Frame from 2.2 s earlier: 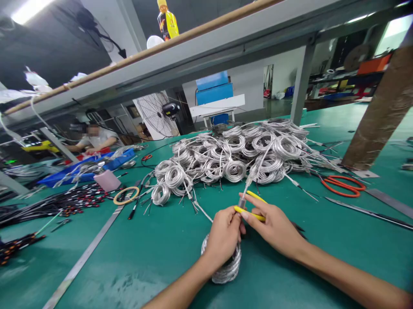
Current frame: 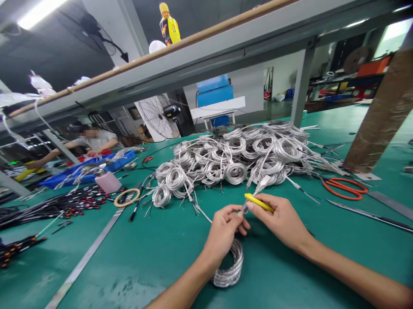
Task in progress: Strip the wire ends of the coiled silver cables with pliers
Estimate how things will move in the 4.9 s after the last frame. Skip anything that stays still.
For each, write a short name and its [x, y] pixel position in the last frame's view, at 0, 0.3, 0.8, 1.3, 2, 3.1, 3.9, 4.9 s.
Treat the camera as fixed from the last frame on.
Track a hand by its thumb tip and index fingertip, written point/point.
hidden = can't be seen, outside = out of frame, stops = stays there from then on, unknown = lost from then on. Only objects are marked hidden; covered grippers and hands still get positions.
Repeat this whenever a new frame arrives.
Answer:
yellow-handled pliers: [266, 207] [266, 205] [264, 206] [262, 215] [262, 214] [262, 205] stops
left hand: [247, 211]/[248, 211] [247, 216]/[249, 210] [247, 212]/[256, 222] [244, 210]/[243, 207] [246, 212]/[247, 207] [250, 211]/[255, 211] [246, 210]/[251, 208] [248, 213]/[251, 207]
right hand: [248, 204]/[248, 208] [245, 201]/[263, 216] [247, 206]/[249, 214] [246, 211]/[240, 195] [245, 208]/[240, 198] [249, 202]/[244, 207] [247, 203]/[241, 200] [248, 199]/[247, 213]

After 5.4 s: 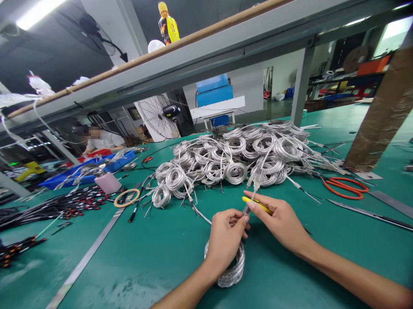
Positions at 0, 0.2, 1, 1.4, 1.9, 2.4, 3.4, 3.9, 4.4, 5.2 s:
left hand: [250, 216]/[251, 222] [247, 215]/[252, 223] [246, 213]/[248, 230] [252, 221]/[251, 216] [245, 209]/[249, 211] [249, 213]/[255, 219] [251, 212]/[256, 212] [251, 211]/[251, 209] [248, 209]/[250, 221] [245, 209]/[248, 220]
right hand: [250, 204]/[244, 193] [245, 214]/[242, 196] [245, 209]/[242, 204] [251, 196]/[251, 211] [249, 203]/[242, 201] [248, 201]/[255, 214] [250, 200]/[244, 205] [246, 206]/[241, 199] [247, 213]/[242, 198] [247, 213]/[243, 196]

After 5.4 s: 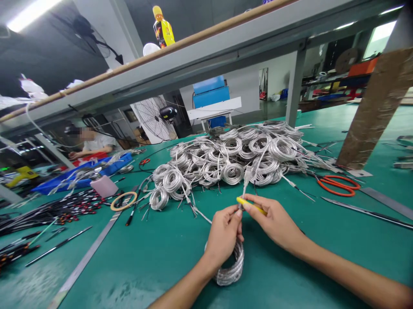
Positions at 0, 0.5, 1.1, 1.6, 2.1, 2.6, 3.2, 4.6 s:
right hand: [245, 204]/[239, 199] [244, 210]/[239, 198] [246, 204]/[243, 210] [244, 202]/[254, 215] [250, 201]/[240, 197] [248, 206]/[240, 197] [247, 202]/[240, 206] [249, 199]/[241, 207]

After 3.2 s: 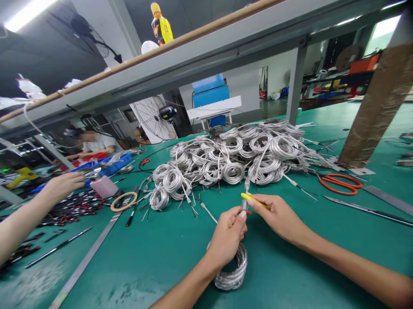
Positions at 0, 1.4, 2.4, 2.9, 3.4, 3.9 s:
yellow-handled pliers: [263, 205] [260, 202] [265, 202] [265, 213] stops
left hand: [250, 209]/[255, 213] [251, 211]/[255, 210] [251, 209]/[249, 208] [249, 209]/[254, 209] [251, 209]/[247, 207] [251, 209]/[245, 210]
right hand: [248, 201]/[241, 206] [250, 198]/[243, 207] [246, 199]/[249, 209] [247, 211]/[241, 197] [245, 214]/[242, 196] [245, 214]/[239, 195]

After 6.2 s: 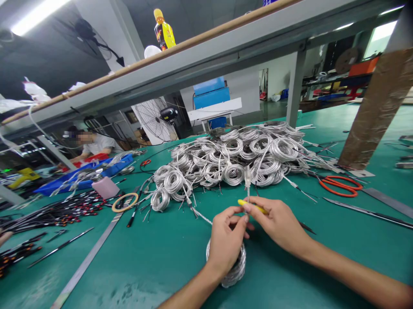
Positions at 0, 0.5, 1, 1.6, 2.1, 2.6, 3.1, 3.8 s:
coiled silver cable: [231, 268] [231, 268] [232, 265] [233, 266] [232, 268] [232, 270] [233, 271] [231, 256]
yellow-handled pliers: [263, 210] [263, 211] [268, 202] [266, 203] [266, 205] [265, 201] [265, 213] [280, 222]
left hand: [252, 213]/[251, 211] [252, 215]/[252, 212] [255, 214]/[260, 213] [253, 217]/[252, 209] [247, 212]/[253, 218] [253, 217]/[258, 227] [248, 210]/[251, 230] [233, 199]/[236, 199]
right hand: [244, 205]/[242, 209] [245, 206]/[243, 209] [251, 196]/[251, 208] [248, 207]/[250, 214] [247, 203]/[248, 209] [243, 200]/[258, 214] [244, 210]/[241, 201] [248, 232]/[255, 235]

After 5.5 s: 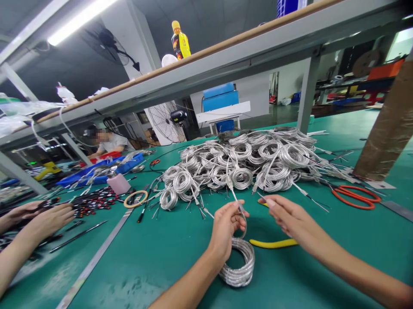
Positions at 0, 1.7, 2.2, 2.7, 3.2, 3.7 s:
coiled silver cable: [236, 262] hidden hidden [239, 254] [237, 259] [237, 260]
slim metal craft knife: [266, 199] hidden hidden [261, 206] [259, 220] [259, 220]

